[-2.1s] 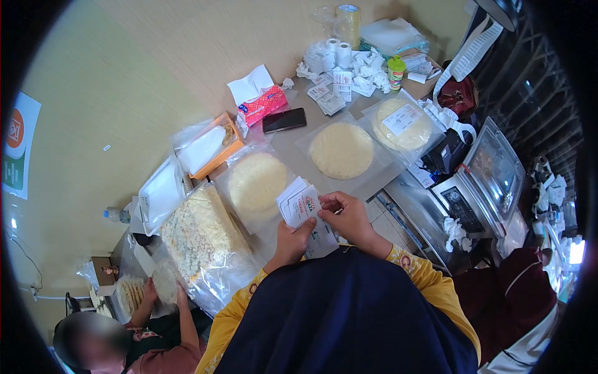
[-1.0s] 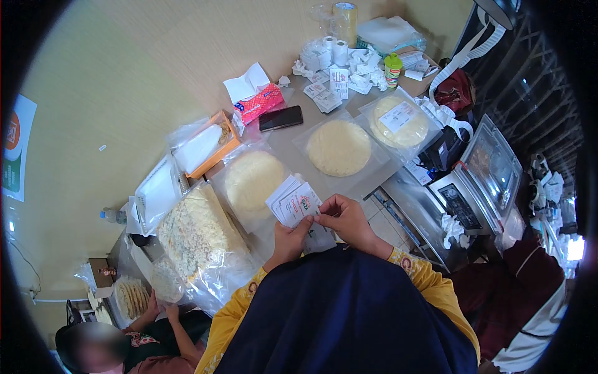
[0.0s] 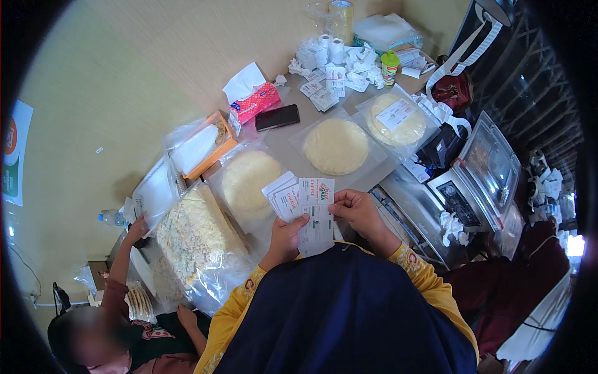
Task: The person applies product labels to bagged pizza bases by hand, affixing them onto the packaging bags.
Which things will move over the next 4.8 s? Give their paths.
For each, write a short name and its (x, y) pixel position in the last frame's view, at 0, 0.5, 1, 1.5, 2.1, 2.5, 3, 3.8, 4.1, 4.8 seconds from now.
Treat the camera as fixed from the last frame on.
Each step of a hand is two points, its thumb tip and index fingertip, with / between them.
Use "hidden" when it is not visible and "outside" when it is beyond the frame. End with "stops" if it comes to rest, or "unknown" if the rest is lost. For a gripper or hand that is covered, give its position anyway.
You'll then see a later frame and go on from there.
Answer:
stack of white product labels: (290, 202) (298, 199) (306, 204) (315, 195) (319, 198) (324, 202) (320, 209) (317, 204) (320, 193) (337, 171)
bagged pizza base: (335, 147) (335, 147) (335, 147) (335, 147) (335, 147) (335, 147) (335, 147) (335, 145) (355, 125) (395, 117)
white product label: (317, 211) (321, 212) (376, 202) (374, 191) (373, 192) (361, 177) (336, 154) (335, 148) (352, 125) (398, 114)
white product label: hidden hidden (311, 209) (322, 200) (325, 202) (331, 206) (326, 212) (323, 208) (326, 197) (342, 179)
left hand: (307, 217)/(309, 201) (314, 216)/(315, 201) (314, 207)/(312, 194) (322, 197)/(318, 187) (324, 200)/(319, 192) (330, 201)/(324, 195) (324, 206)/(317, 199) (322, 203)/(315, 195) (324, 194)/(319, 185) (332, 168)/(342, 160)
right hand: (330, 207)/(330, 203) (330, 204)/(328, 206) (386, 196)/(386, 199) (384, 188)/(383, 189) (385, 188)/(383, 186) (373, 173)/(371, 171) (345, 148)/(345, 150) (352, 149)/(345, 148) (374, 100)/(364, 99) (368, 159)/(368, 152)

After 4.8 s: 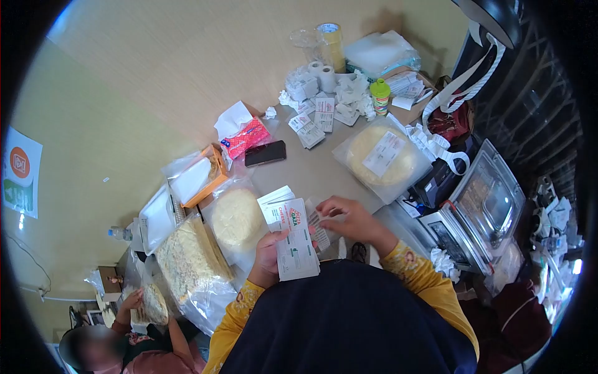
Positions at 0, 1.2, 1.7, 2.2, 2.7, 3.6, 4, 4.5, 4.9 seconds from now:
stack of white product labels: (292, 232) (259, 238) (253, 236) (230, 275) (238, 274) (283, 232) (280, 237) (262, 238) (262, 239)
bagged pizza base: (237, 219) (237, 219) (237, 219) (238, 217) (249, 215) (315, 197) stops
white product label: (296, 239) (262, 246) (258, 246) (236, 279) (245, 278) (296, 238) (292, 245) stops
left hand: (284, 232)/(302, 218) (238, 229)/(265, 222) (245, 237)/(262, 229) (221, 270)/(232, 264) (227, 269)/(240, 261) (288, 231)/(292, 222) (289, 238)/(292, 227) (282, 250)/(282, 236) (281, 253)/(282, 240)
right hand: (324, 221)/(325, 214) (273, 250)/(276, 247) (259, 253)/(268, 249) (263, 224)/(271, 222) (280, 214)/(281, 214) (314, 244)/(315, 234) (305, 249)/(310, 241) (308, 251)/(310, 244) (302, 247)/(306, 247)

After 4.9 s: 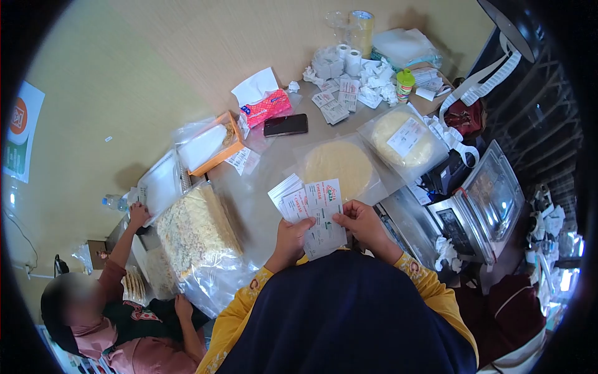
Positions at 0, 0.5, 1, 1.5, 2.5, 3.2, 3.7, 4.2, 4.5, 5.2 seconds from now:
stack of white product labels: (293, 204) (291, 222) (287, 226) (288, 230) (311, 213) (345, 199) (344, 212) (329, 220) (316, 212) (291, 207)
bagged pizza base: (338, 170) (338, 170) (338, 170) (338, 170) (377, 136) (404, 136) stops
white product label: (325, 215) (354, 232) (360, 208) (340, 172) (374, 142) (407, 132) stops
white product label: hidden (297, 228) (293, 232) (294, 236) (318, 219) (348, 206) (346, 218) (329, 228) (323, 219) (316, 226)
left hand: (314, 220)/(315, 206) (299, 225)/(302, 209) (292, 230)/(296, 212) (292, 234)/(297, 219) (315, 217)/(314, 199) (345, 194)/(351, 181) (347, 207)/(353, 193) (329, 211)/(345, 205) (292, 197)/(322, 192) (282, 216)/(301, 212)
right hand: (336, 215)/(339, 215) (361, 230)/(360, 233) (369, 212)/(369, 214) (346, 178)/(345, 177) (394, 119)/(387, 115) (402, 177)/(402, 172) (367, 195)/(367, 191) (360, 212)/(358, 208) (336, 220)/(334, 216) (293, 239)/(304, 229)

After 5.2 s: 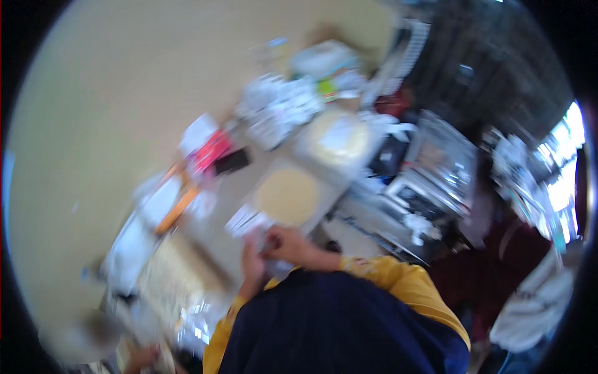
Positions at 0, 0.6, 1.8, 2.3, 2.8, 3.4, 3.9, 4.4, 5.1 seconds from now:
stack of white product labels: (252, 226) (268, 233) (280, 209) (275, 216) (272, 219) (269, 221) (279, 220) (282, 220) (233, 240)
white product label: (280, 235) (278, 243) (307, 212) (298, 224) (281, 225) (277, 228) (288, 222) (290, 220) (332, 233)
left hand: (246, 236)/(263, 228) (256, 227)/(274, 221) (297, 223)/(296, 209) (291, 226)/(289, 215) (283, 231)/(283, 223) (285, 228)/(283, 221) (296, 229)/(288, 215) (297, 230)/(288, 213) (241, 238)/(234, 224)
right hand: (263, 254)/(271, 242) (288, 246)/(290, 233) (321, 211)/(319, 209) (308, 215)/(314, 216) (291, 232)/(297, 231) (288, 235)/(288, 228) (297, 224)/(296, 219) (296, 222)/(295, 214) (333, 227)/(331, 225)

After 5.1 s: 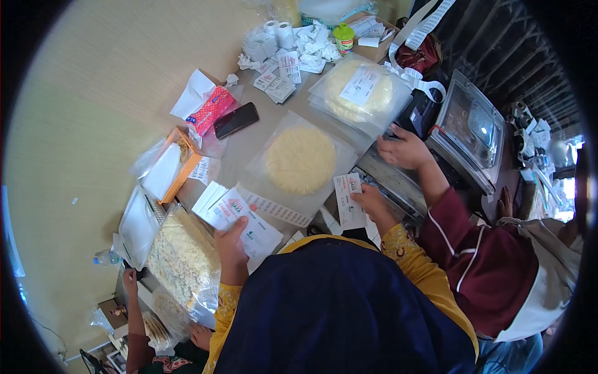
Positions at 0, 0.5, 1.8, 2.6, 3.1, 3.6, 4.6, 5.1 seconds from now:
stack of white product labels: (237, 221) (228, 237) (241, 234) (248, 229) (259, 227) (271, 211) (282, 213) (279, 206)
bagged pizza base: (301, 160) (301, 160) (301, 160) (301, 160) (299, 155) (356, 102) (352, 105) (352, 105)
white product label: (350, 201) (339, 191) (310, 180) (290, 163) (288, 160) (342, 99) stops
white product label: (247, 225) (239, 243) (250, 239) (258, 232) (270, 230) (283, 214) (289, 219) (287, 212)
left hand: (246, 218)/(238, 202) (237, 236)/(228, 219) (251, 235)/(246, 223) (258, 230)/(250, 221) (263, 225)/(257, 215) (276, 211)/(276, 196) (277, 204)/(290, 193) (250, 194)/(279, 181)
right hand: (351, 195)/(349, 192) (342, 189)/(340, 181) (315, 170)/(317, 175) (303, 168)/(305, 168) (316, 144)/(306, 148) (379, 88)/(384, 77) (309, 187)/(304, 183) (310, 194)/(312, 191)

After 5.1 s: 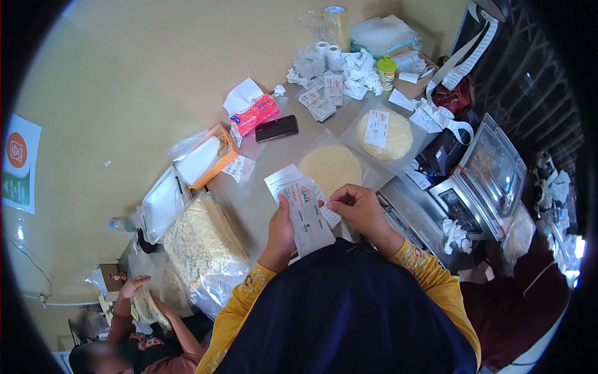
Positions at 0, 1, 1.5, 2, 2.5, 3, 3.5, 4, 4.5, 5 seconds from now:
stack of white product labels: (302, 210) (284, 210) (286, 213) (285, 212) (286, 212) (288, 208) (293, 217) (284, 221) (279, 225) (268, 229)
white product label: (307, 218) (293, 222) (299, 224) (300, 223) (315, 225) (316, 219) (371, 212) (368, 213) (355, 191) (330, 183)
left hand: (279, 194)/(306, 190) (267, 212)/(294, 201) (284, 214)/(295, 205) (289, 216)/(297, 207) (303, 226)/(303, 210) (305, 222)/(306, 209) (300, 217)/(300, 205) (289, 219)/(290, 210) (284, 226)/(285, 218) (274, 230)/(275, 220)
right hand: (330, 205)/(333, 203) (295, 233)/(304, 229) (306, 215)/(309, 197) (304, 220)/(306, 206) (323, 205)/(327, 210) (322, 215)/(321, 216) (377, 206)/(375, 207) (373, 208)/(371, 209) (361, 187)/(361, 188) (339, 182)/(338, 184)

